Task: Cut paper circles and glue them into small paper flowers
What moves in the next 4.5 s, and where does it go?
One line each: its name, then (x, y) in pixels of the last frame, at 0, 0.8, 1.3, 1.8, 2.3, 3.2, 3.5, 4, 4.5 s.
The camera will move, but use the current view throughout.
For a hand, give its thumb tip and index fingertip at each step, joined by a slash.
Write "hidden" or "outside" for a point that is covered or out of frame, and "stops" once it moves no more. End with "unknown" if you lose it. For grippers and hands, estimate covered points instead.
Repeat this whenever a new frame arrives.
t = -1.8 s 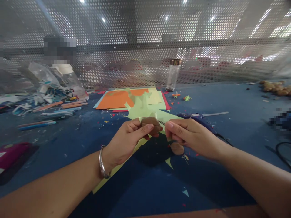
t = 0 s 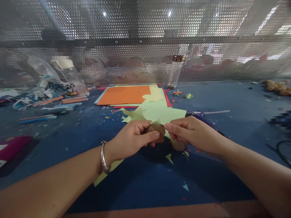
small black thread snips: (166, 128) (179, 119) (166, 120) (166, 121) (166, 121) (165, 123) (165, 123) (166, 125) (179, 121)
larger brown cardboard disc: (157, 133) (158, 129) (154, 123) (158, 128) (158, 127) (158, 130) (158, 131) (159, 135) (158, 130)
light green paper sheet with cut edges: (157, 114) (152, 111) stops
left hand: (163, 133)/(162, 139) (165, 129)/(162, 131) (160, 126)/(163, 128) (163, 131)/(163, 136) (163, 131)/(161, 135) (165, 133)/(160, 139) (166, 135)/(154, 142) (166, 139)/(162, 141) (165, 132)/(157, 119)
right hand: (162, 127)/(176, 140) (161, 129)/(169, 131) (166, 120)/(172, 132) (165, 124)/(175, 137) (166, 124)/(175, 138) (166, 122)/(178, 139) (165, 123)/(178, 139) (165, 124)/(180, 140) (161, 130)/(170, 135)

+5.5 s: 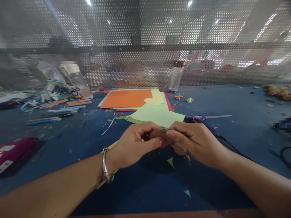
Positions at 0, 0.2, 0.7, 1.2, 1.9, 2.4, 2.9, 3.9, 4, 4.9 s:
small black thread snips: (167, 130) (167, 130) (170, 124) (176, 127) (173, 134) (177, 144) (177, 146) (176, 148) (176, 147) (177, 145)
larger brown cardboard disc: (161, 136) (160, 136) (161, 138) (159, 132) (166, 147) (165, 157) stops
light green paper sheet with cut edges: (154, 114) (154, 115) (153, 115) (153, 115) (153, 117) (151, 112) (145, 108) (112, 104) stops
light green paper circle: hidden hidden hidden (160, 142) (156, 168) stops
left hand: (168, 141)/(167, 142) (167, 141)/(167, 140) (168, 141)/(165, 138) (166, 133)/(155, 138) (154, 143)/(150, 144) (144, 119)/(145, 118) (133, 117)/(133, 120) (138, 110)/(142, 103) (142, 110)/(147, 104) (149, 103)/(142, 102)
right hand: (166, 135)/(174, 144) (167, 134)/(175, 145) (168, 125)/(178, 140) (164, 134)/(170, 136) (168, 142)/(173, 146) (169, 151)/(174, 156) (170, 154)/(175, 157) (172, 155)/(178, 158) (172, 154)/(177, 157) (170, 152)/(174, 156)

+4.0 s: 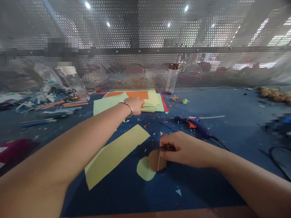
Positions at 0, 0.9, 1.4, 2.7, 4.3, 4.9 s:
small black thread snips: (168, 147) (170, 145) (171, 140) (170, 133) (179, 114) (203, 104)
larger brown cardboard disc: (157, 160) (158, 159) (158, 151) (156, 144) stops
orange paper sheet: (132, 95) (132, 95) (132, 95) (130, 95) (143, 125) (173, 95)
left hand: (138, 111)/(142, 105) (145, 105)/(138, 104) (143, 107)/(140, 103) (139, 110)/(145, 102) (171, 146)/(166, 145) (187, 161)/(178, 160)
right hand: (164, 154)/(169, 157) (163, 152)/(167, 156) (163, 147)/(168, 151) (161, 136)/(166, 141) (164, 118)/(175, 125) (184, 105)/(192, 109)

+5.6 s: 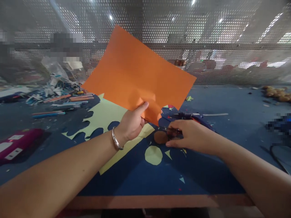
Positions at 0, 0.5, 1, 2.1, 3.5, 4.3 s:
small black thread snips: (175, 133) (176, 132) (176, 122) (175, 127) (177, 113) (179, 118)
smaller brown cardboard disc: (178, 145) (180, 150) (172, 139) (165, 125) (162, 123) (160, 118)
orange paper sheet: (139, 76) (135, 78) (142, 86) (152, 108) (145, 108) (136, 112)
left hand: (149, 101)/(151, 100) (151, 104)/(154, 107) (155, 109)/(158, 112) (166, 127)/(163, 127) (163, 122)/(165, 120) (164, 118)/(163, 118)
right hand: (167, 143)/(172, 137) (171, 143)/(174, 144) (167, 133)/(170, 132) (163, 131)/(166, 125) (169, 114)/(176, 123) (174, 108)/(172, 123)

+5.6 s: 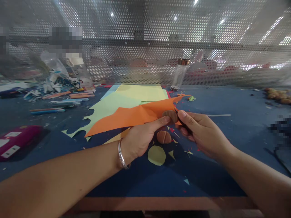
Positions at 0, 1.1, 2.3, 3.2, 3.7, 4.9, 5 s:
small black thread snips: (182, 121) (179, 122) (178, 122) (178, 123) (177, 124) (186, 115) (187, 114)
orange paper sheet: (136, 115) (133, 110) (141, 96) (142, 92) (143, 96) (146, 102) (148, 103)
left hand: (174, 116)/(177, 121) (168, 117)/(173, 116) (170, 119)/(170, 116) (173, 122)/(169, 110) (170, 122)/(169, 106) (170, 120)/(163, 106) (172, 120)/(164, 108)
right hand: (177, 110)/(178, 127) (174, 113)/(177, 130) (173, 116)/(179, 133) (173, 116)/(177, 133) (172, 116)/(176, 133) (169, 119)/(174, 124) (170, 119)/(174, 123)

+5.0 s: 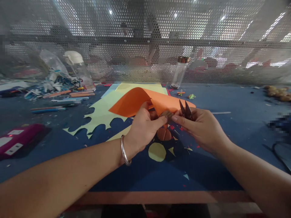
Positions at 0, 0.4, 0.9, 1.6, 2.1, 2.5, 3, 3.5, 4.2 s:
small black thread snips: (186, 111) (183, 111) (176, 118) (177, 120) stops
smaller brown cardboard disc: (166, 116) (161, 114) (161, 113) (165, 117) (157, 112) (161, 113) (167, 118) (168, 117) (164, 116)
orange paper sheet: (148, 101) (148, 104) (146, 98) (151, 108) (145, 98) (152, 103) (154, 104) (153, 104) (151, 101)
left hand: (171, 117)/(164, 106) (166, 113)/(164, 112) (165, 113)/(161, 112) (172, 117)/(168, 116) (163, 109)/(156, 110) (167, 113)/(161, 105) (173, 117)/(169, 109) (175, 118)/(168, 110) (170, 117)/(163, 102)
right hand: (170, 116)/(174, 121) (175, 109)/(173, 119) (173, 110)/(178, 128) (173, 111)/(183, 131) (175, 110)/(172, 126) (173, 112)/(185, 133) (176, 111)/(187, 132) stops

